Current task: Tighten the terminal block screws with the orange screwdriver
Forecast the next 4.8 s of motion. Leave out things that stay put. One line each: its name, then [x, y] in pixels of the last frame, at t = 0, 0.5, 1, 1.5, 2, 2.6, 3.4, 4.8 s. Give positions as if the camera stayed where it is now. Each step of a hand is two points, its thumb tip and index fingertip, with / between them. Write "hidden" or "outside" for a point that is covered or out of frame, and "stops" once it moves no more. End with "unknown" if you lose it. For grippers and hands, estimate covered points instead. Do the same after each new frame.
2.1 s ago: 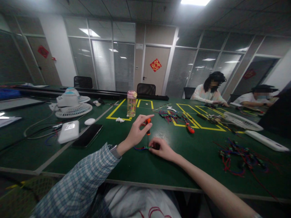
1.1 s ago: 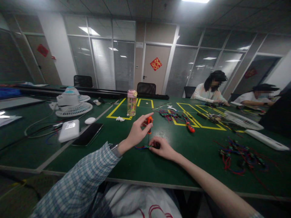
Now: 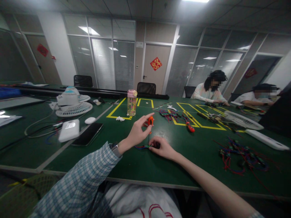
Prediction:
orange screwdriver: [150, 128] [151, 129] [151, 129] [151, 129] [151, 129] [150, 128] [150, 126] [146, 140]
left hand: [151, 126]/[154, 114] [153, 128]/[155, 115] [152, 126]/[155, 115] [152, 127]/[155, 115] [153, 128]/[154, 117] [152, 126]/[153, 115] [150, 128]/[158, 118] [149, 144]/[147, 144]

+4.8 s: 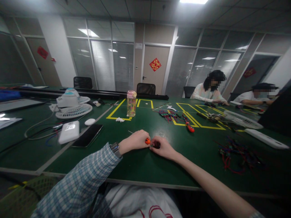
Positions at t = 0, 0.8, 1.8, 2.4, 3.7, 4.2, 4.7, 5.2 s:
green terminal block with wires: [151, 146] [151, 146] [149, 145] [149, 145] [149, 144] [151, 144] [152, 142] [157, 121]
left hand: [148, 145]/[147, 145] [149, 146]/[148, 144] [146, 141]/[144, 140] [145, 143]/[145, 141] [146, 143]/[146, 141] [149, 146]/[150, 143] [147, 140]/[148, 141] [146, 138]/[150, 137]
right hand: [152, 149]/[151, 146] [152, 148]/[151, 146] [153, 145]/[152, 145] [154, 145]/[152, 144] [152, 144]/[152, 143] [153, 144]/[152, 144] [155, 144]/[151, 144] [157, 124]/[157, 123]

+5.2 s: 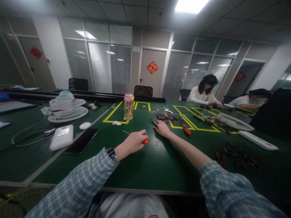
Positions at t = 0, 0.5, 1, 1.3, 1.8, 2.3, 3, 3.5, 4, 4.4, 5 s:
orange screwdriver: [143, 141] [142, 141] [143, 141] [145, 142] [144, 143] [145, 142] [144, 143] [145, 140] [136, 121] [143, 130] [145, 132]
green terminal block with wires: [155, 124] [159, 119] hidden hidden hidden hidden hidden hidden hidden hidden hidden
green terminal block with wires: hidden hidden hidden hidden hidden hidden [204, 145] [174, 138] [149, 149] [146, 150] [146, 150]
left hand: [144, 142]/[147, 141] [144, 143]/[147, 141] [144, 143]/[148, 142] [146, 143]/[149, 143] [145, 144]/[149, 143] [146, 144]/[149, 143] [146, 144]/[149, 144] [146, 141]/[149, 141] [137, 118]/[138, 118] [146, 124]/[144, 122] [148, 125]/[147, 123]
right hand: [154, 127]/[154, 126] [157, 120]/[159, 119] [173, 115]/[173, 112] [209, 136]/[209, 137] [215, 150]/[216, 150] [212, 151]/[212, 150] [210, 149]/[209, 145] [178, 141]/[177, 135] [154, 153]/[151, 147] [151, 153]/[149, 146] [150, 153]/[149, 146]

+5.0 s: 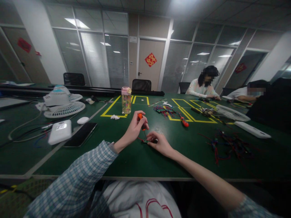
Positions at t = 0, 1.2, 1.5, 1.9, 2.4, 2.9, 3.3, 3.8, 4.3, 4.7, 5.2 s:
left hand: [145, 118]/[145, 116] [152, 117]/[154, 116] [151, 117]/[151, 116] [145, 113]/[150, 112] [148, 116]/[149, 115] [145, 115]/[149, 114] [144, 115]/[148, 110] [144, 116]/[147, 114] [145, 116]/[147, 114] [144, 115]/[146, 114] [142, 113]/[145, 111]

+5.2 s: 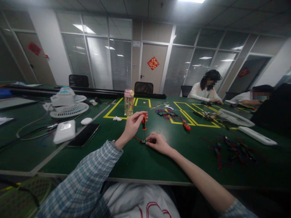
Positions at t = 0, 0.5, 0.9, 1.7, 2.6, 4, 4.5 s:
left hand: [144, 115]/[147, 113] [144, 116]/[148, 111] [146, 117]/[148, 115] [144, 117]/[148, 111] [148, 120]/[149, 117] [142, 117]/[147, 111] [145, 119]/[148, 114]

